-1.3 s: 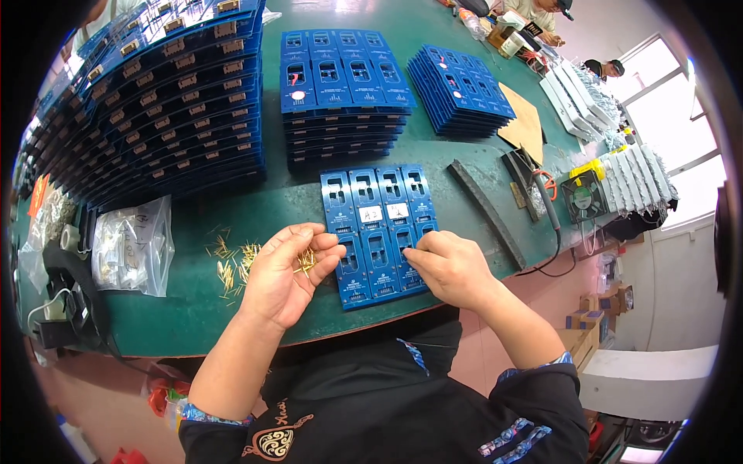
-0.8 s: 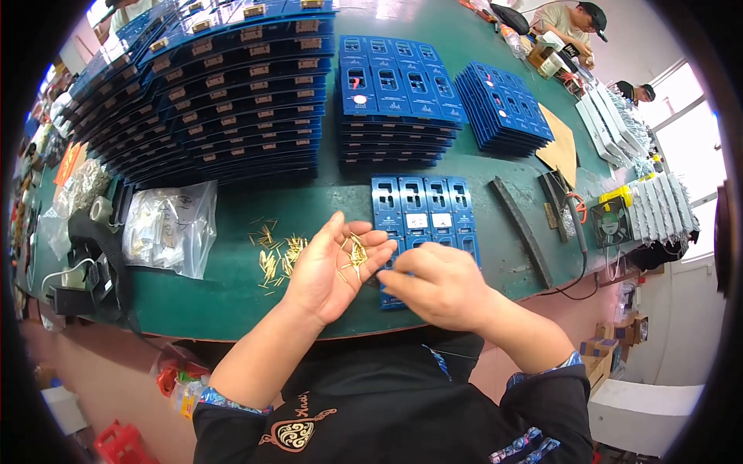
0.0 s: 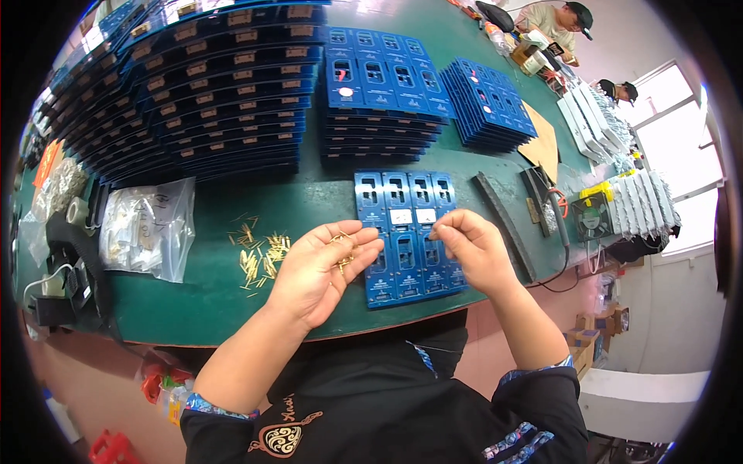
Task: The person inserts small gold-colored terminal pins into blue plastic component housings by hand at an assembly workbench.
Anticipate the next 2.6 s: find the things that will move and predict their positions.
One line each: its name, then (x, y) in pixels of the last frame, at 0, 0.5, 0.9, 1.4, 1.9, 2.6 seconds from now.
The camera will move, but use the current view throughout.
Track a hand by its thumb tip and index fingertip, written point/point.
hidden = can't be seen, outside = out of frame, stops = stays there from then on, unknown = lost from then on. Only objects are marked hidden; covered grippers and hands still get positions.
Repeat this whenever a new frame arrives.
bunch of gold terminal pins: (342, 255) (348, 275) (345, 277) (348, 276) (351, 283) hidden
single gold terminal pin: (428, 238) (427, 257) (426, 259) (427, 257) hidden hidden
left hand: (352, 239)/(360, 227) (362, 243)/(370, 244) (361, 243)/(370, 245) (362, 247)/(374, 245) (367, 255)/(377, 254) (370, 260)/(381, 268)
right hand: (436, 235)/(434, 235) (435, 256)/(438, 253) (433, 259)/(437, 256) (441, 266)/(439, 256) (435, 268)/(433, 257) (397, 269)/(377, 253)

